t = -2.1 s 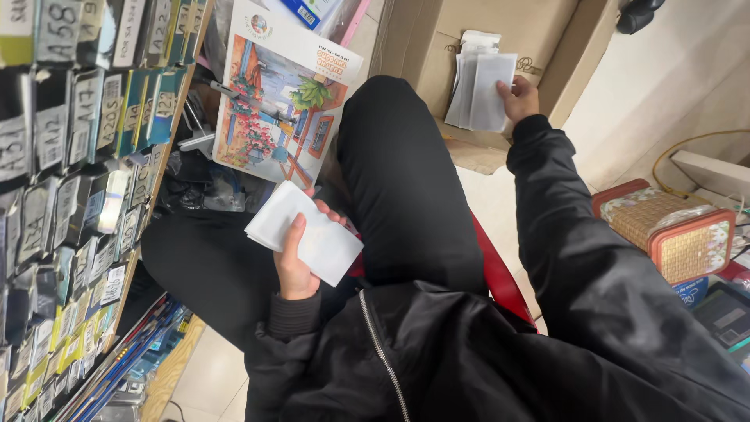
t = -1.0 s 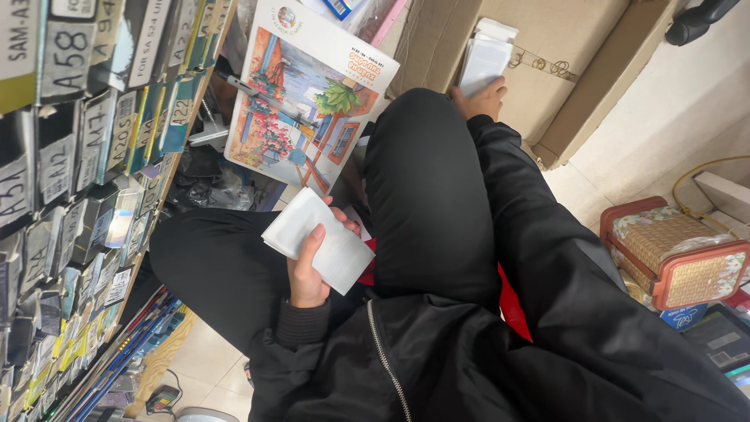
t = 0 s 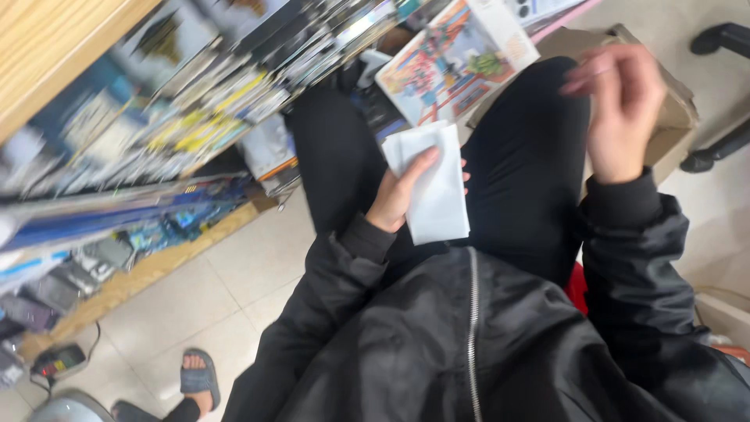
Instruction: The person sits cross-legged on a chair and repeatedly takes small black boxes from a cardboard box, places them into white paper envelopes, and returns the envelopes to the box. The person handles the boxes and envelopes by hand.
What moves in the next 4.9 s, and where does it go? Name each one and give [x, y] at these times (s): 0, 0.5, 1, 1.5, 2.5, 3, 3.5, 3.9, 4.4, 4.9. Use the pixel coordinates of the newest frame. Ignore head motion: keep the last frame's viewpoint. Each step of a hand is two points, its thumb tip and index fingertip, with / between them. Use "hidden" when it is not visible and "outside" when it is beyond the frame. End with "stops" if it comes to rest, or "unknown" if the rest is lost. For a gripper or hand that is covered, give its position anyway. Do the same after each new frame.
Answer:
stack of white paper envelopes: [430, 182] [407, 226] [418, 226] [421, 221] [422, 232] [425, 231] [424, 222] [414, 214] [418, 235] [415, 229]
black screen protector with gold logo: hidden hidden hidden hidden hidden [475, 180] [595, 144] [450, 203] [448, 215] [434, 210]
left hand: [436, 151]/[453, 149] [433, 203]/[422, 168] [443, 210]/[430, 168] [407, 193]/[457, 184] [429, 217]/[460, 199] [427, 216]/[462, 206] [422, 205]/[457, 202] [408, 187]/[424, 160] [423, 201]/[469, 209] [414, 192]/[440, 178]
right hand: [599, 57]/[591, 63] [423, 201]/[422, 177] [436, 201]/[442, 194] [459, 187]/[462, 185] [470, 197]/[473, 200] [480, 177]/[486, 179] [667, 129]/[653, 143] [470, 168]/[475, 160] [467, 183]/[460, 166] [433, 225]/[427, 170]

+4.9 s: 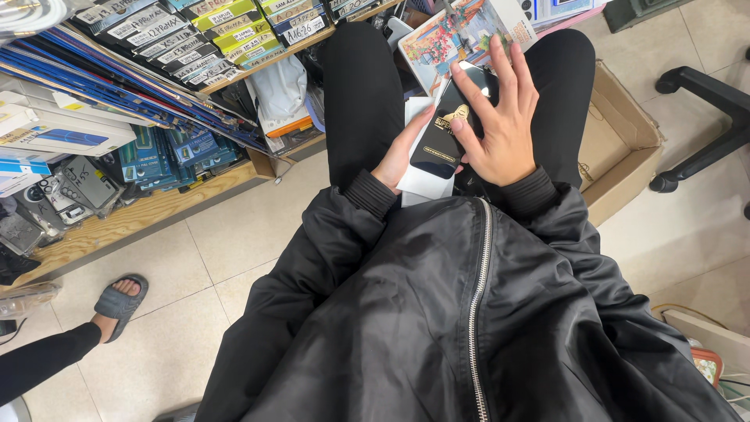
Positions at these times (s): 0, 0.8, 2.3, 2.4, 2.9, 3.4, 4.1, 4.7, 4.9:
stack of white paper envelopes: [428, 152] [414, 143] [416, 142] [411, 140] [408, 136] [424, 149] [408, 135] [419, 142] [422, 144]
black screen protector with gold logo: [451, 121] [425, 102] [427, 102] [417, 99] [415, 98] [446, 118] [414, 96] [431, 106] [439, 109]
left hand: [433, 108]/[456, 104] [399, 82]/[442, 91] [402, 92]/[445, 91] [394, 91]/[436, 88] [391, 89]/[433, 82] [423, 103]/[466, 122] [389, 87]/[436, 95] [407, 94]/[450, 113] [412, 97]/[457, 109]
right hand: [454, 118]/[453, 69] [423, 176]/[407, 152] [429, 157]/[417, 116] [425, 165]/[410, 127] [437, 152]/[415, 128] [485, 128]/[471, 79] [434, 171]/[421, 143] [457, 143]/[445, 118] [471, 133]/[455, 104]

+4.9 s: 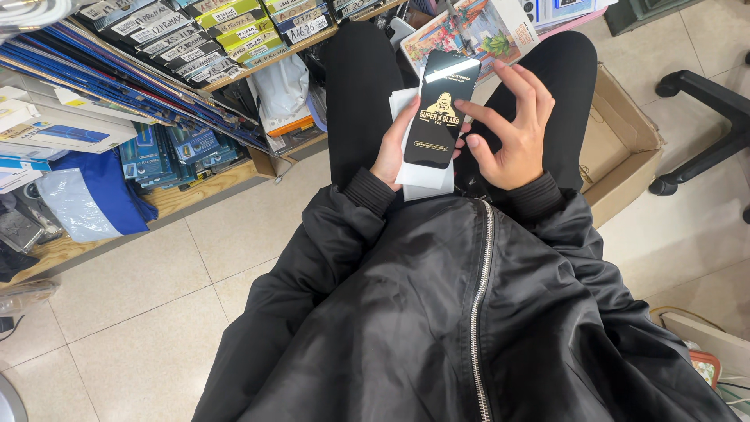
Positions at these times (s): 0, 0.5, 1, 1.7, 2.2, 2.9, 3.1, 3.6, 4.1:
stack of white paper envelopes: [424, 144] [425, 146] [419, 141] [404, 134] [425, 147] [424, 146] [417, 143] [419, 143] [427, 152]
black screen protector with gold logo: [442, 109] [446, 115] [433, 104] [407, 92] [446, 115] [442, 113] [432, 105] [437, 107] [455, 125]
left hand: [415, 97]/[460, 109] [423, 101]/[464, 116] [407, 94]/[448, 95] [380, 85]/[433, 91] [422, 100]/[463, 122] [417, 101]/[436, 91] [415, 89]/[446, 96] [418, 92]/[449, 99] [438, 110]/[462, 105]
right hand: [474, 133]/[458, 104] [477, 109]/[484, 68] [456, 130]/[452, 91] [441, 159]/[427, 144] [470, 124]/[467, 92] [445, 147]/[436, 116] [430, 168]/[421, 139] [426, 168]/[419, 140] [468, 119]/[473, 80]

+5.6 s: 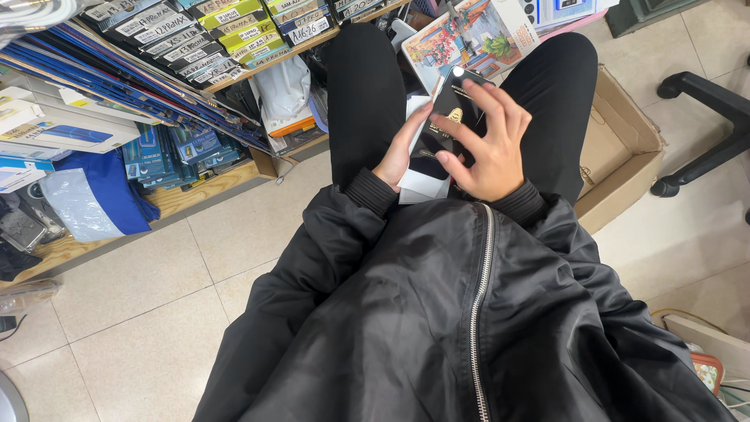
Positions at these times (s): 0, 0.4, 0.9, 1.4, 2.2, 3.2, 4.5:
black screen protector with gold logo: [451, 122] [455, 130] [454, 129] [451, 123] [441, 115] [438, 113] [447, 122]
left hand: [415, 103]/[434, 108] [440, 111]/[465, 120] [436, 111]/[456, 102] [432, 105]/[456, 97] [416, 106]/[426, 93] [412, 95]/[440, 90] [426, 101]/[467, 131]
right hand: [437, 156]/[434, 119] [465, 121]/[465, 89] [451, 137]/[448, 100] [453, 130]/[451, 99] [448, 133]/[445, 104] [445, 140]/[442, 110] [485, 117]/[482, 84]

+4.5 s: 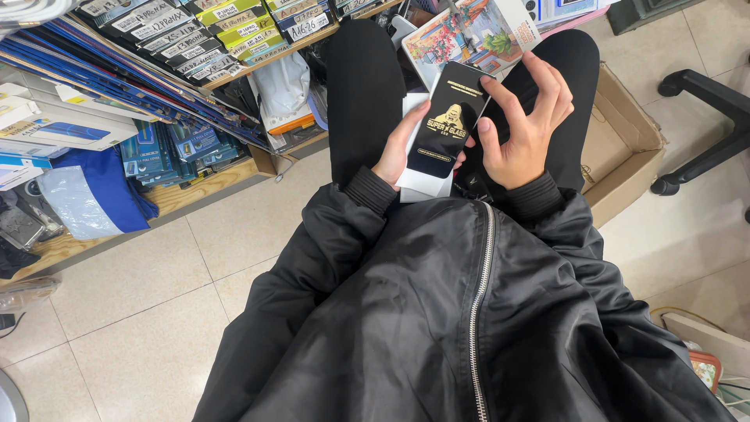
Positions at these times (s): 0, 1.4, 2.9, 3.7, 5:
black screen protector with gold logo: [449, 120] [450, 119] [435, 106] [423, 101] [436, 107]
left hand: [427, 99]/[468, 129] [421, 108]/[434, 95] [406, 93]/[432, 85] [398, 82]/[436, 90] [410, 93]/[442, 91]
right hand: [487, 115]/[484, 81] [438, 152]/[431, 117] [450, 136]/[443, 122] [442, 155]/[435, 135] [453, 133]/[450, 110]

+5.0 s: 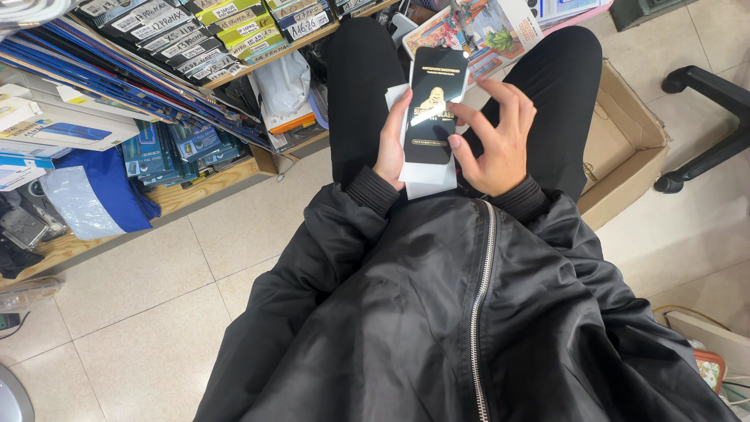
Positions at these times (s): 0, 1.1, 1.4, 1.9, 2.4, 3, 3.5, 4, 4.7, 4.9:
stack of white paper envelopes: [424, 142] [426, 145] [430, 150] [429, 151] [422, 142] [431, 148] [437, 137] [443, 137] stops
black screen protector with gold logo: [436, 105] [443, 111] [453, 119] [454, 122] [436, 107] [451, 120] [517, 89] [571, 58] [552, 38] [550, 40]
left hand: [410, 92]/[443, 90] [416, 96]/[432, 89] [432, 101]/[459, 109] [434, 109]/[449, 98] [416, 88]/[448, 90] [434, 96]/[464, 110] [435, 114]/[443, 108] [449, 123]/[442, 97] [451, 126]/[440, 97] [455, 128]/[444, 95]
right hand: [453, 131]/[450, 109] [453, 128]/[458, 97] [469, 119]/[480, 81] [455, 130]/[463, 88] [424, 168]/[416, 135] [462, 109]/[472, 103] [541, 75]/[547, 82] [601, 56]/[601, 73] [580, 31]/[586, 49] [578, 33]/[588, 52]

